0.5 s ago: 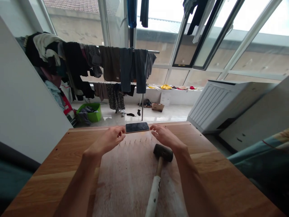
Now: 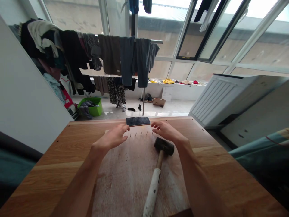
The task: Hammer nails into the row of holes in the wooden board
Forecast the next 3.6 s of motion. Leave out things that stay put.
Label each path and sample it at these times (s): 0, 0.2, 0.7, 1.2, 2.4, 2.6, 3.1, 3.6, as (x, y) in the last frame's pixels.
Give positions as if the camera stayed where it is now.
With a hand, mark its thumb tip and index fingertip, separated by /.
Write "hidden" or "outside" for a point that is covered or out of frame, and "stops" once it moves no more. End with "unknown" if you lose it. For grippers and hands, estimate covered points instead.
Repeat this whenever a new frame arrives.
left hand: (126, 135)/(130, 133) (126, 136)/(130, 133) (124, 133)/(128, 137) (129, 134)/(133, 135) (136, 134)/(134, 136) (134, 136)/(131, 139) (132, 143)/(134, 145) (132, 143)/(132, 147)
right hand: (153, 130)/(150, 129) (153, 131)/(150, 131) (154, 129)/(151, 131) (147, 132)/(146, 136) (141, 133)/(140, 138) (141, 134)/(139, 140) (137, 142)/(134, 145) (136, 143)/(134, 146)

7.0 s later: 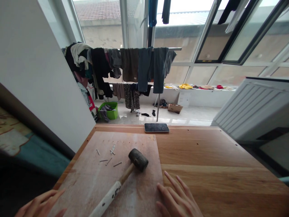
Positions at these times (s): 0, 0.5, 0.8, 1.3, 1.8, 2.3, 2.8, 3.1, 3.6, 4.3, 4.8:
rubber mallet with black head: (122, 180) (122, 180) (122, 180) (183, 180) (199, 177) (201, 176) (209, 173) (203, 167) (205, 169) stops
right hand: (159, 199)/(157, 186) (220, 201)/(209, 189) unknown

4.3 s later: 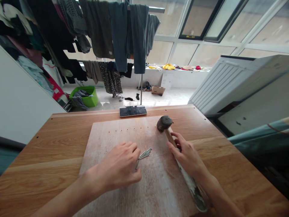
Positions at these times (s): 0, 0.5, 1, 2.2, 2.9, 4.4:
left hand: (137, 165)/(136, 164) (137, 163)/(139, 165) (145, 157)/(145, 160) (157, 123)/(157, 122) (156, 125)/(158, 125) (155, 125)/(158, 121)
right hand: (168, 141)/(167, 135) (168, 141)/(167, 135) (168, 141)/(167, 135) (169, 141)/(166, 135) (168, 140)/(167, 130) (166, 142)/(167, 127)

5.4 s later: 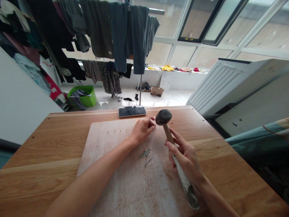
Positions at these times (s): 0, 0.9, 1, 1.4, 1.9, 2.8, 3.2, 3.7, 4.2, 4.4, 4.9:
left hand: (154, 127)/(157, 121) (154, 127)/(158, 122) (153, 127)/(157, 122) (152, 127)/(157, 117) (154, 127)/(157, 118) (153, 128)/(157, 119) (154, 127)/(156, 119) (155, 127)/(156, 120) (141, 154)/(146, 156) (140, 154)/(144, 158) (134, 151)/(138, 155)

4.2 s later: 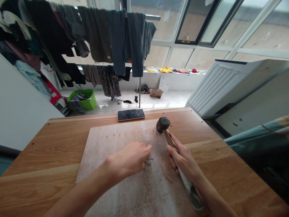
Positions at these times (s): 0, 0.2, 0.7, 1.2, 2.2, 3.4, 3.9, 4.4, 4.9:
rubber mallet with black head: (174, 152) (174, 151) (175, 152) (174, 153) (175, 151) (167, 153) (171, 150) stops
left hand: (140, 158)/(145, 160) (140, 158)/(143, 162) (133, 156)/(137, 160) (146, 126)/(148, 124) (145, 130)/(148, 128) (144, 130)/(149, 123) (147, 132)/(146, 123) (149, 154)/(152, 157) (138, 128)/(138, 127)
right hand: (166, 145)/(167, 132) (167, 145)/(167, 132) (167, 145)/(167, 132) (166, 145)/(167, 132) (166, 144)/(167, 131) (160, 145)/(158, 131) (166, 140)/(166, 127) (164, 141)/(165, 128) (164, 142)/(164, 128)

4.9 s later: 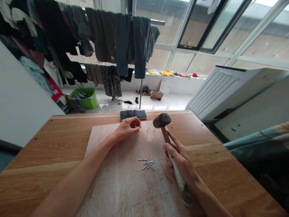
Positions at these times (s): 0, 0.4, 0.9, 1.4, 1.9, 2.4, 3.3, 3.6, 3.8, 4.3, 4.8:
rubber mallet with black head: (170, 149) (165, 154) (161, 154) (161, 155) (164, 152) (164, 152) (154, 155) (151, 157) (152, 157) (166, 154) (165, 154)
left hand: (140, 128)/(140, 127) (141, 130)/(143, 127) (140, 131)/(144, 126) (139, 132)/(144, 127) (144, 160)/(147, 154) (137, 131)/(139, 128) (134, 133)/(137, 126) (133, 133)/(137, 127) (134, 133)/(138, 125) (149, 167)/(149, 162) (136, 156)/(139, 160)
right hand: (166, 142)/(165, 129) (162, 149)/(158, 134) (158, 149)/(154, 133) (156, 150)/(152, 135) (161, 147)/(158, 132) (160, 146)/(158, 132) (150, 147)/(147, 133) (147, 149)/(144, 135) (149, 149)/(145, 136) (160, 143)/(157, 146) (160, 142)/(157, 146)

